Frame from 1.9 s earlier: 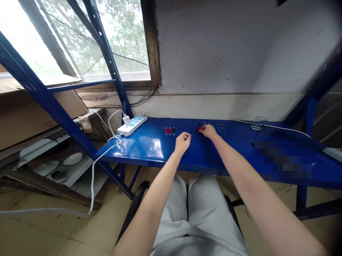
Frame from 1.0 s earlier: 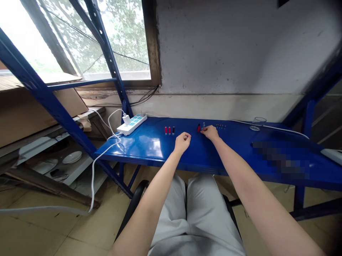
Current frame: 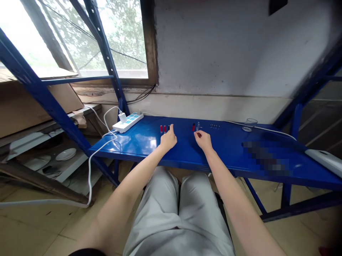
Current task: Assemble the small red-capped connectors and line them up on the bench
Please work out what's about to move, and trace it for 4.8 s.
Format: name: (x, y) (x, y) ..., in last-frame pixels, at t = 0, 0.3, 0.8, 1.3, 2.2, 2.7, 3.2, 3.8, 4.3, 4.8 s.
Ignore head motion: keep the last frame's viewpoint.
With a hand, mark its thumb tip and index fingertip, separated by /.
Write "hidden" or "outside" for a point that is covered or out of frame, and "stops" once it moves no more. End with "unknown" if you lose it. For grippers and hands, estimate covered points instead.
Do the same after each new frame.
black connector cap: (169, 128) hidden hidden hidden (187, 134) stops
left hand: (174, 135)/(172, 125) (171, 134)/(167, 123) (171, 131)/(169, 124) (172, 131)/(172, 127) (186, 134)/(187, 132) (185, 133)/(186, 131) (184, 132)/(185, 131) (184, 131)/(184, 132) (182, 132)/(183, 135) (180, 131)/(181, 138)

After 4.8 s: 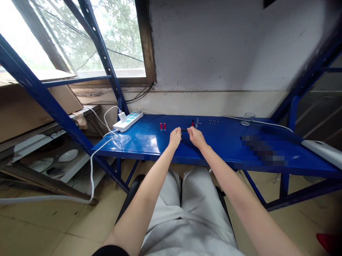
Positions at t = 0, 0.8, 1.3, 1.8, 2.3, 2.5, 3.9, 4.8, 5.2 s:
left hand: (180, 127)/(180, 135) (180, 128)/(182, 128) (179, 128)/(181, 129) (178, 126)/(180, 132) (177, 125)/(178, 133) (177, 125)/(178, 133) (178, 126)/(180, 131) (177, 127)/(177, 134) (177, 126)/(177, 134)

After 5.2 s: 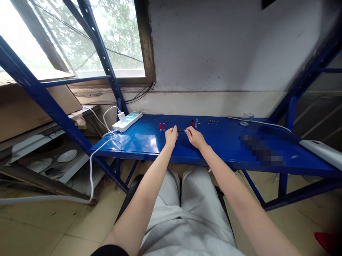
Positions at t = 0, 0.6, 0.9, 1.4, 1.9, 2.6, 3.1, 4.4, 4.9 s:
black connector cap: (180, 131) (181, 131) (180, 131) (181, 131) (182, 130) (183, 130) (184, 132) (194, 126) (192, 125)
left hand: (176, 126)/(176, 134) (177, 125)/(177, 133) (177, 125)/(178, 134) (177, 126)/(178, 133) (179, 125)/(179, 133) (182, 127)/(182, 132) (184, 128)/(185, 132) (180, 128)/(182, 129) (180, 130)/(183, 130)
right hand: (186, 131)/(185, 133) (187, 130)/(187, 134) (187, 130)/(187, 134) (188, 130)/(189, 135) (190, 129)/(191, 135) (186, 131)/(187, 134) (185, 135)/(185, 135) (193, 128)/(195, 128) (192, 127)/(193, 128)

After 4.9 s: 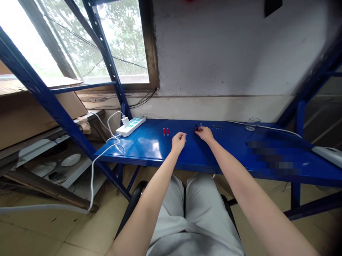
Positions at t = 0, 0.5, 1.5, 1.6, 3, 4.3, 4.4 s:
red connector cap: (168, 131) (168, 131) (168, 131) (168, 131) hidden (185, 134) (189, 134)
left hand: (185, 135)/(187, 135) (185, 135)/(187, 135) (185, 135)/(187, 136) (185, 136)/(187, 136) (170, 132)/(166, 125) (184, 131)/(185, 131) (187, 133)/(188, 132)

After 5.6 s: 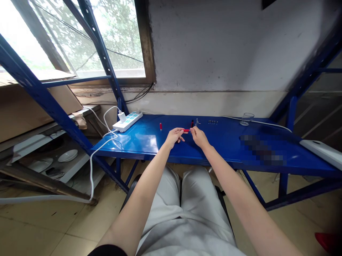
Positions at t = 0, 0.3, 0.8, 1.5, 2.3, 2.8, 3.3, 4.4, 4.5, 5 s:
red connector cap: (186, 132) (184, 130) (179, 127) (185, 133) (187, 132) (197, 129) (193, 128) stops
clear connector body: hidden (189, 128) (187, 127) hidden hidden hidden hidden (196, 130) stops
left hand: (184, 130)/(184, 130) (183, 129)/(182, 129) (178, 127)/(178, 127) (185, 131)/(184, 131) (181, 131)/(179, 131) stops
right hand: (191, 129)/(191, 134) (192, 129)/(190, 129) (192, 128)/(190, 127) (185, 135)/(186, 136) (188, 134)/(188, 134) (193, 130)/(195, 132) (193, 130)/(194, 131) (196, 131)/(197, 132) stops

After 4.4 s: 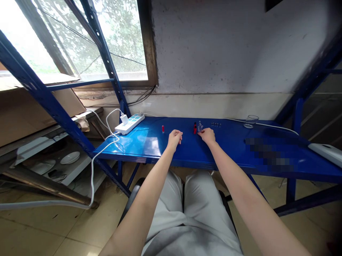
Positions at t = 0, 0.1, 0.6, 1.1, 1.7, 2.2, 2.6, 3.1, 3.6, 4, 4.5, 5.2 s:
red connector cap: (163, 128) (163, 128) (163, 128) hidden hidden hidden (184, 131) (184, 133) (186, 134) (185, 133) (183, 132) (178, 129)
left hand: (182, 133)/(181, 134) (182, 133)/(181, 134) (182, 133)/(181, 134) (166, 126)/(166, 127) (167, 126)/(164, 122) (166, 130)/(168, 128) (180, 127)/(183, 128) (183, 130)/(185, 131) (184, 131)/(186, 133) (182, 130)/(184, 132) (180, 129)/(183, 132) (181, 129)/(180, 130)
right hand: (199, 133)/(200, 135) (198, 133)/(200, 135) (199, 134)/(201, 133) (203, 130)/(203, 130) (198, 131)/(196, 131) (197, 132)/(196, 131) (195, 132)/(193, 132) (191, 134)/(191, 137) (190, 135)/(190, 138) (191, 134)/(190, 137) (191, 135)/(188, 133) (192, 136)/(191, 135)

